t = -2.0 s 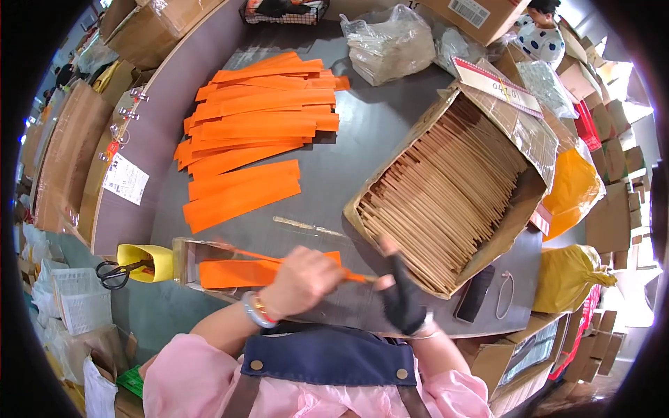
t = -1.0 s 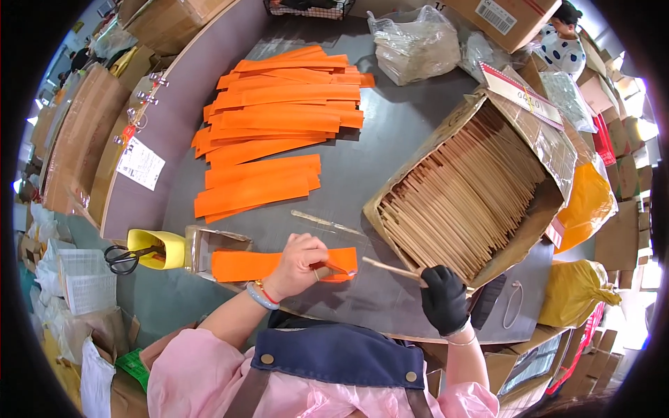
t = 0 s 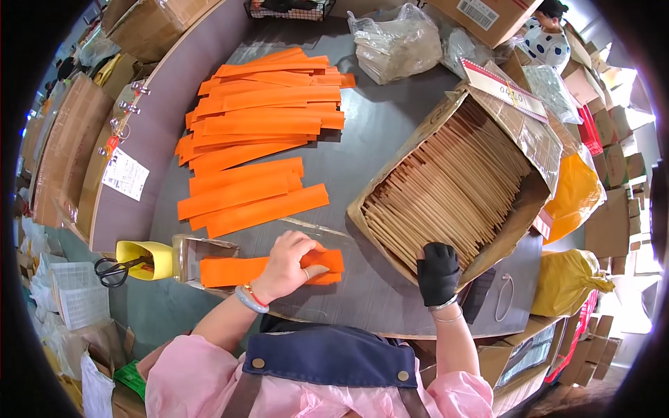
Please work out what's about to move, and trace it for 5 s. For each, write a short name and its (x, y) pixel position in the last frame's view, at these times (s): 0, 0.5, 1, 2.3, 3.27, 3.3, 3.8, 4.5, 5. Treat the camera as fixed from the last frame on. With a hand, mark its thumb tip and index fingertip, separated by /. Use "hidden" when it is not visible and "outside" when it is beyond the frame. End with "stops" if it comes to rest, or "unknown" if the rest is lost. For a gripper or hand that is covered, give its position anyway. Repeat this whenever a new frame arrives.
orange paper sleeve: (270, 269) (270, 268) (270, 269) (251, 203) (251, 203) (251, 203) (251, 203) hidden hidden
orange paper sleeve: hidden hidden hidden (268, 269) (268, 271) (270, 270) (273, 210) (253, 201) (253, 201)
pair of wooden chopsticks: hidden (404, 255) (369, 280) hidden hidden hidden hidden hidden hidden
left hand: (324, 271)/(318, 250) (326, 275)/(316, 260) (333, 281)/(327, 274) (325, 274)/(318, 260) (329, 279)/(324, 270) (332, 282)/(328, 273) (327, 259)/(328, 245) (322, 274)/(311, 263) (325, 275)/(318, 267)
right hand: (420, 258)/(425, 249) (425, 268)/(428, 263) (391, 295)/(391, 286) (413, 264)/(420, 251) (408, 295)/(394, 280) (403, 293)/(390, 280) (395, 274)/(405, 250) (418, 266)/(425, 257) (408, 292)/(393, 276)

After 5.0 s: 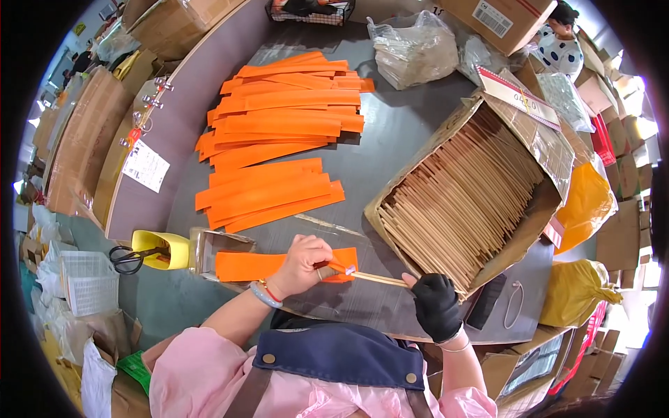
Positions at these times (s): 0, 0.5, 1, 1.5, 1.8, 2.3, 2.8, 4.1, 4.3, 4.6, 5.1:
orange paper sleeve: (284, 265) (303, 243) (269, 192) stops
orange paper sleeve: hidden hidden (283, 266) (283, 266) (286, 265) (297, 196) (284, 153) stops
orange paper sleeve: hidden hidden hidden hidden hidden (312, 235) (307, 236) (284, 268) (284, 268) (290, 266) (271, 223)
pair of wooden chopsticks: (389, 281) (381, 269) hidden hidden hidden hidden hidden hidden hidden hidden hidden
pair of wooden chopsticks: hidden hidden hidden hidden hidden hidden hidden (399, 285) (393, 288) (389, 274) hidden
left hand: (339, 273)/(332, 265) (347, 272)/(351, 266) (338, 270)/(337, 252) (338, 277)/(329, 267) (343, 278)/(337, 269) (347, 242)/(345, 228) (336, 238)/(332, 221) (332, 276)/(327, 270) (334, 279)/(329, 271) (343, 278)/(346, 271) (333, 268)/(334, 254)
right hand: (419, 294)/(406, 277) (409, 284)/(419, 253) (443, 255)/(446, 245) (427, 286)/(425, 278) (414, 299)/(410, 286) (420, 263)/(427, 245) (439, 248)/(444, 244) (420, 296)/(416, 282) (411, 301)/(409, 288) (407, 282)/(416, 252) (427, 266)/(434, 258)

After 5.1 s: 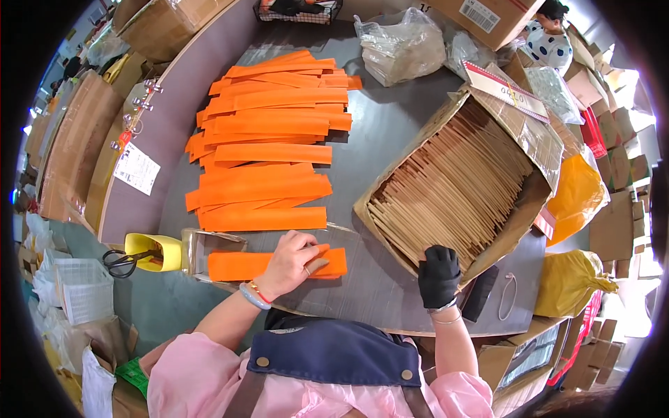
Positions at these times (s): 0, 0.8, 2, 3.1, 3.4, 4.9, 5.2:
orange paper sleeve: (274, 265) (278, 264) (288, 249) (266, 211) stops
orange paper sleeve: hidden hidden hidden (278, 263) (277, 263) (239, 166) (239, 166)
pair of wooden chopsticks: hidden hidden hidden (415, 239) (391, 275) hidden hidden
pair of wooden chopsticks: hidden hidden hidden hidden hidden (407, 253) (383, 276)
left hand: (325, 266)/(326, 251) (327, 273)/(320, 265) (339, 271)/(339, 266) (322, 268)/(318, 261) (323, 266)/(316, 261) (326, 270)/(321, 260) (327, 269)/(323, 262)
right hand: (419, 261)/(426, 253) (419, 262)/(428, 255) (400, 271)/(409, 240) (429, 267)/(434, 259) (421, 283)/(418, 276) (433, 272)/(434, 260) (415, 288)/(406, 274)

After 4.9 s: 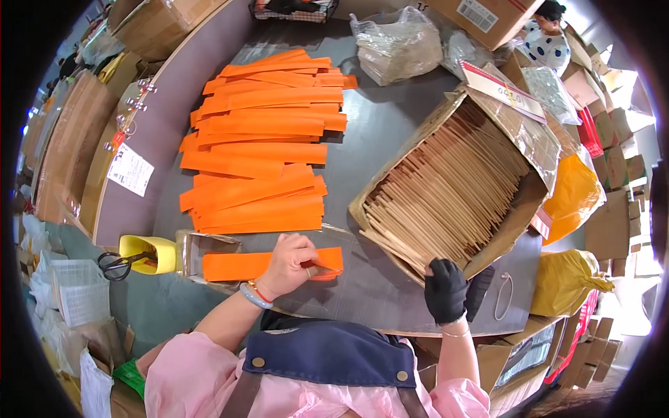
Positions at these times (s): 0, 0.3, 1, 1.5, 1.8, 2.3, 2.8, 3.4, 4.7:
orange paper sleeve: (271, 265) (268, 265) (237, 196) stops
orange paper sleeve: hidden hidden (274, 266) (271, 265) (272, 264) (273, 265) (298, 258) (249, 205) (249, 205)
orange paper sleeve: hidden hidden hidden hidden hidden hidden (266, 267) (273, 265) (294, 255)
pair of wooden chopsticks: (402, 254) (379, 278) hidden hidden hidden hidden hidden hidden hidden
single wooden chopstick: hidden (383, 266) (368, 305) (431, 275) hidden hidden hidden hidden hidden
pair of wooden chopsticks: hidden hidden hidden hidden hidden hidden hidden (398, 240) (376, 279)
left hand: (321, 271)/(316, 261) (322, 270)/(318, 263) (318, 251)/(317, 233) (322, 267)/(311, 255) (327, 276)/(313, 258) (324, 271)/(316, 264) (336, 277)/(341, 271) (328, 272)/(316, 256) (338, 282)/(344, 274)
right hand: (429, 273)/(430, 261) (411, 290)/(402, 275) (374, 309)/(382, 289) (426, 275)/(430, 267) (424, 254)/(428, 246) (404, 292)/(398, 277) (366, 285)/(379, 244) (419, 255)/(424, 249) (394, 276)/(400, 245)

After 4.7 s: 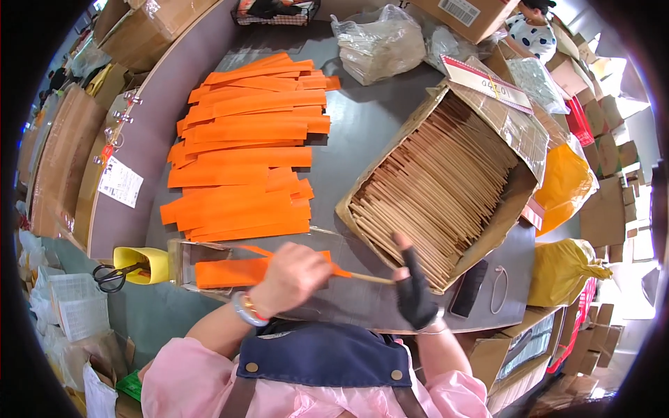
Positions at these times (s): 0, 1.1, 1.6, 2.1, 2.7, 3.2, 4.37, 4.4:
orange paper sleeve: (282, 258) (216, 200) stops
orange paper sleeve: (254, 272) (263, 269) (263, 270) (264, 270) (265, 269) stops
left hand: (328, 282)/(333, 275) (321, 272)/(313, 249) (318, 272)/(311, 251) (318, 272)/(310, 252) (318, 271)/(312, 251) (316, 270)/(312, 249) (312, 266)/(305, 245) (312, 267)/(305, 246)
right hand: (384, 274)/(388, 242) (385, 250)/(411, 221) (439, 217)/(446, 201) (446, 187)/(448, 183) (446, 186)/(450, 181) (451, 224)/(456, 222) (463, 298)/(468, 291) (467, 286)/(472, 278)

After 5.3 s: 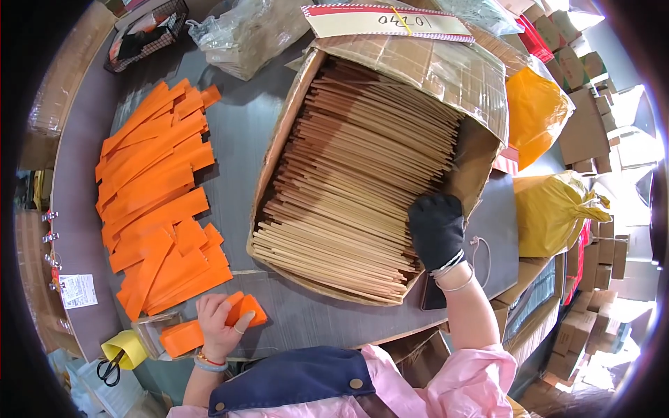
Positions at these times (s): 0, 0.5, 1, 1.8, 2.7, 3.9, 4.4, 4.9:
single wooden chopstick: hidden (356, 197) (258, 318) (264, 316) (406, 348) hidden hidden hidden
single wooden chopstick: hidden hidden hidden (383, 217) (408, 343) hidden hidden hidden
left hand: (253, 315)/(238, 299) (243, 321)/(231, 308) (242, 308)/(264, 318) (264, 309)/(283, 308) (338, 349)/(344, 328) (249, 312)/(233, 305) (250, 315)/(240, 311) (251, 317)/(241, 312)
right hand: (415, 219)/(416, 215) (435, 243)/(433, 234) (399, 280)/(399, 271) (431, 259)/(432, 253) (406, 362)/(410, 356) (355, 244)/(360, 238) (342, 307)/(336, 300) (331, 309)/(322, 299)

